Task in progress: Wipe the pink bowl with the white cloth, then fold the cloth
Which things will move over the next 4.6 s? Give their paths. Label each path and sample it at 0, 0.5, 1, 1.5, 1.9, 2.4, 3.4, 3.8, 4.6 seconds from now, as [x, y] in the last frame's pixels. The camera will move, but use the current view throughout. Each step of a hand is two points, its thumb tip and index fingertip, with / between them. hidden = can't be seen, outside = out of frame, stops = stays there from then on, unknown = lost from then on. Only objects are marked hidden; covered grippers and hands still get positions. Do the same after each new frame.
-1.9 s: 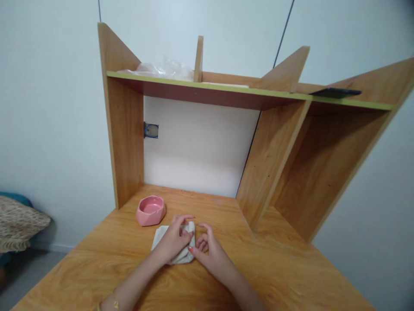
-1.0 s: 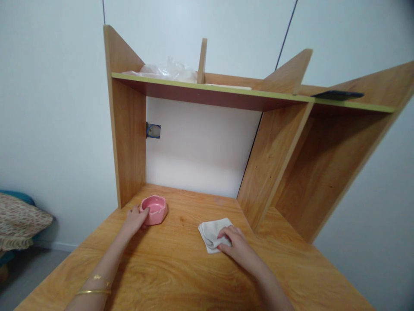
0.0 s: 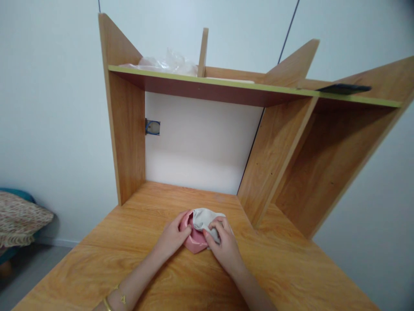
pink faceted bowl: [195, 235] [200, 233] [204, 227] [204, 224] [206, 231] [209, 222] [207, 232] [206, 232] [207, 226]
white cloth: [208, 222] [215, 232] [217, 235] [218, 238] [221, 238] [219, 241] [219, 245] [218, 245] [217, 241]
left hand: [190, 228]/[192, 212] [200, 238]/[200, 214] [206, 242]/[193, 210] [206, 243]/[196, 212] [203, 251]/[200, 213] [210, 249]/[193, 210] [205, 251]/[204, 217] [204, 251]/[203, 216] [204, 241]/[192, 208]
right hand: [207, 232]/[209, 233] [213, 231]/[216, 216] unknown

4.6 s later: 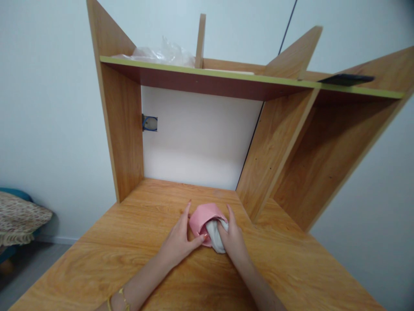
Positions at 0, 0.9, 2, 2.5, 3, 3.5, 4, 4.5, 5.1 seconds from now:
left hand: [203, 235]/[191, 203] [206, 246]/[200, 210] [205, 238]/[197, 210] [205, 245]/[200, 214] [208, 240]/[194, 207] [205, 237]/[198, 209] [204, 241]/[199, 209] [206, 237]/[193, 210] [203, 244]/[198, 211]

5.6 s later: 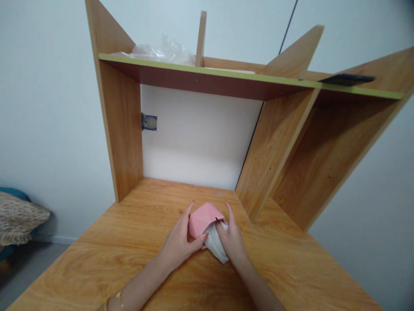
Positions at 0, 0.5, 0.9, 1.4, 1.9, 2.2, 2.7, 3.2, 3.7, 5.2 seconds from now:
left hand: [204, 236]/[193, 204] [204, 237]/[195, 210] [204, 239]/[198, 211] [203, 235]/[193, 205] [204, 237]/[193, 207] [203, 239]/[197, 210] [202, 246]/[199, 211] [205, 235]/[192, 207] [204, 236]/[197, 210] [205, 234]/[188, 204]

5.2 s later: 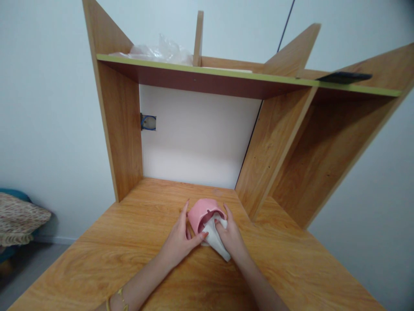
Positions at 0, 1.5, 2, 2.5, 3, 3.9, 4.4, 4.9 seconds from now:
left hand: [204, 233]/[188, 203] [205, 235]/[193, 208] [208, 242]/[198, 218] [207, 239]/[196, 216] [205, 234]/[194, 217] [203, 239]/[195, 208] [207, 237]/[196, 207] [206, 239]/[197, 212]
right hand: [218, 219]/[224, 204] [216, 219]/[223, 202] [213, 222]/[228, 202] [213, 223]/[226, 202] [211, 226]/[224, 204] [214, 220]/[226, 201] [214, 217]/[224, 203] [216, 221]/[228, 201]

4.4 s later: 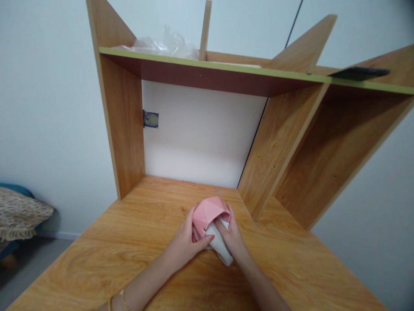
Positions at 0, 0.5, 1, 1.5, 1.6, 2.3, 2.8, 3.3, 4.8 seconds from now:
pink faceted bowl: [209, 214] [208, 221] [207, 222] [207, 213] [206, 214] [207, 226] [211, 214] [207, 222] [201, 222]
left hand: [211, 236]/[199, 206] [209, 239]/[200, 211] [207, 237]/[199, 208] [208, 232]/[200, 212] [207, 233]/[199, 213] [208, 240]/[200, 216] [210, 237]/[199, 209] [209, 239]/[202, 219] [200, 227]/[196, 209]

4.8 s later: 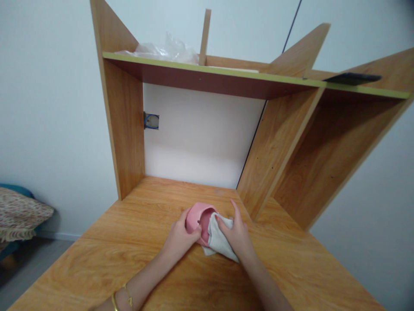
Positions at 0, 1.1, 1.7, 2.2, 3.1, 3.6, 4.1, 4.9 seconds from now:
pink faceted bowl: [201, 222] [195, 208] [229, 212] [240, 216] stops
white cloth: [219, 238] [203, 251] [203, 251] [203, 251] [203, 254] [191, 230] [190, 234] [192, 238]
left hand: [199, 227]/[196, 210] [188, 210]/[184, 209] [194, 219]/[197, 217] [190, 220]/[190, 231] [191, 234]/[188, 238] [163, 219]/[159, 226] [158, 218]/[152, 221] [155, 212]/[155, 210]
right hand: [220, 217]/[230, 201] [214, 217]/[212, 212] [242, 215]/[239, 202] [253, 217]/[250, 208] [212, 249]/[206, 241] [220, 221]/[223, 220] unknown

